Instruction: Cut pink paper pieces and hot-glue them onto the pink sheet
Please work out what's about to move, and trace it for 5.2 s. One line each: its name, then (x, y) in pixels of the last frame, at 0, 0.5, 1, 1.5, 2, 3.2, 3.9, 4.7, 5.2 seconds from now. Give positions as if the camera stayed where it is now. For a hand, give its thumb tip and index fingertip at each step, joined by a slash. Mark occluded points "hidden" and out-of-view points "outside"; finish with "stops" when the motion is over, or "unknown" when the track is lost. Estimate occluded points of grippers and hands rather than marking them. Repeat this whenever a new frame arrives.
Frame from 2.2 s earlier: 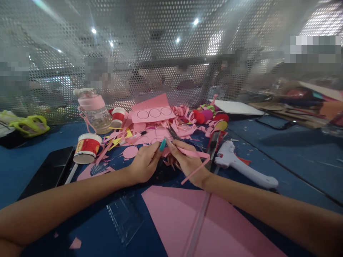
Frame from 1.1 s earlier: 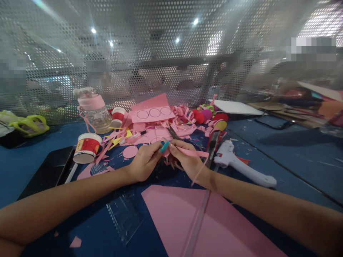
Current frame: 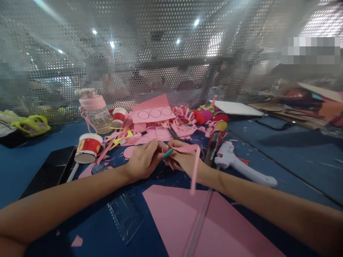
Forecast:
pink paper strip: (190, 148) (194, 139) (188, 141) (188, 144) (188, 142) (166, 148) (169, 144) (178, 151) (178, 152)
left hand: (164, 153)/(165, 152) (163, 146)/(160, 154) (167, 147)/(163, 156) (166, 146)/(162, 156) (165, 146)/(165, 154) (164, 152)/(167, 158) (169, 155)/(166, 157) (165, 148)/(161, 157) (165, 152)/(161, 156)
right hand: (163, 148)/(169, 155) (166, 141)/(165, 152) (167, 142)/(170, 153) (166, 142)/(174, 154) (168, 140)/(170, 151) (164, 152)/(169, 160) (163, 150)/(171, 154) (164, 145)/(170, 155) (165, 145)/(169, 154)

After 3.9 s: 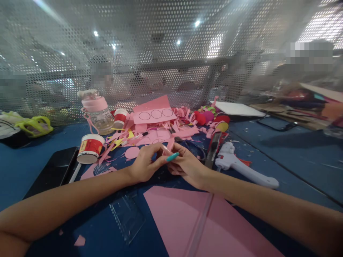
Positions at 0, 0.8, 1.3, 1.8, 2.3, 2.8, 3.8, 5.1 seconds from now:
pink paper strip: (170, 145) (179, 152) (179, 153) (180, 154) (168, 152) (179, 151) (173, 153) (174, 152)
left hand: (170, 156)/(167, 157) (166, 149)/(163, 158) (166, 153)/(162, 157) (166, 154)/(163, 158) (166, 154)/(161, 157) (169, 153)/(161, 160) (167, 154)/(164, 156) (168, 156)/(163, 165)
right hand: (164, 151)/(172, 155) (165, 145)/(171, 156) (166, 146)/(170, 155) (165, 147)/(171, 155) (162, 149)/(167, 162) (162, 152)/(171, 157) (168, 145)/(167, 155) (166, 149)/(172, 155)

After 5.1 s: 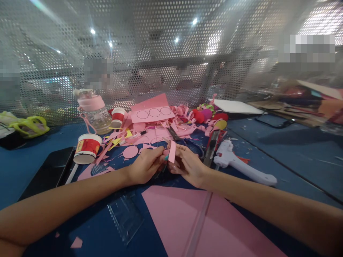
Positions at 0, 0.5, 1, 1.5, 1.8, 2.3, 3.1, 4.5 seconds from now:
pink paper strip: (172, 151) (163, 153) (168, 156) (179, 138) (181, 135) (184, 136) (187, 141) (175, 140)
left hand: (166, 155)/(162, 164) (165, 157)/(161, 159) (167, 156)/(161, 160) (167, 153)/(166, 161) (169, 157)/(164, 153) (165, 154)/(162, 157) (165, 152)/(166, 148) (165, 160)/(164, 161)
right hand: (164, 148)/(170, 153) (160, 155)/(166, 162) (164, 149)/(168, 155) (166, 142)/(171, 155) (167, 141)/(172, 153) (168, 142)/(167, 153) (168, 142)/(167, 157) (162, 150)/(167, 165)

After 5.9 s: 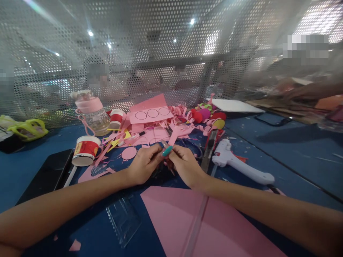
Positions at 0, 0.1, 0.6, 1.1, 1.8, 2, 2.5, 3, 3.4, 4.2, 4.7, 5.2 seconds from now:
pink paper strip: (173, 138) (172, 138) (172, 139) (172, 139) (168, 138) (168, 138) (163, 148) (159, 151) (164, 146) (169, 142) (171, 141) (172, 141)

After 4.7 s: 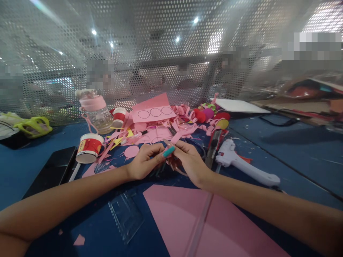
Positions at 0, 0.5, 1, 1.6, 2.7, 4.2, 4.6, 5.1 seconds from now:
pink paper strip: (175, 140) (176, 140) (177, 141) (177, 142) (168, 147) (170, 147) (170, 148) (168, 151)
left hand: (169, 153)/(162, 162) (168, 154)/(163, 160) (168, 154)/(162, 161) (168, 153)/(160, 161) (164, 152)/(162, 155) (170, 156)/(167, 155) (171, 159)/(163, 160) (171, 160)/(161, 161)
right hand: (166, 142)/(171, 154) (167, 142)/(170, 154) (166, 145)/(168, 154) (166, 146)/(164, 153) (161, 151)/(168, 154) (163, 147)/(169, 156) stops

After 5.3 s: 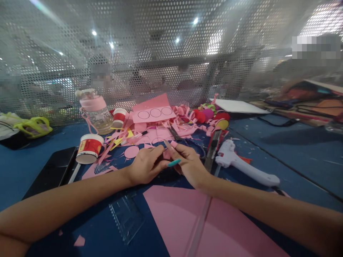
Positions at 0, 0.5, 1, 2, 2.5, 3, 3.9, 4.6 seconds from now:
left hand: (171, 159)/(162, 162) (168, 155)/(162, 162) (168, 155)/(162, 163) (170, 158)/(164, 158) (171, 160)/(173, 144) (171, 155)/(178, 149) (172, 157)/(168, 149) (171, 157)/(167, 148)
right hand: (166, 146)/(171, 157) (168, 145)/(170, 155) (168, 144)/(171, 156) (164, 150)/(173, 157) (164, 152)/(170, 155) (165, 151)/(167, 153) stops

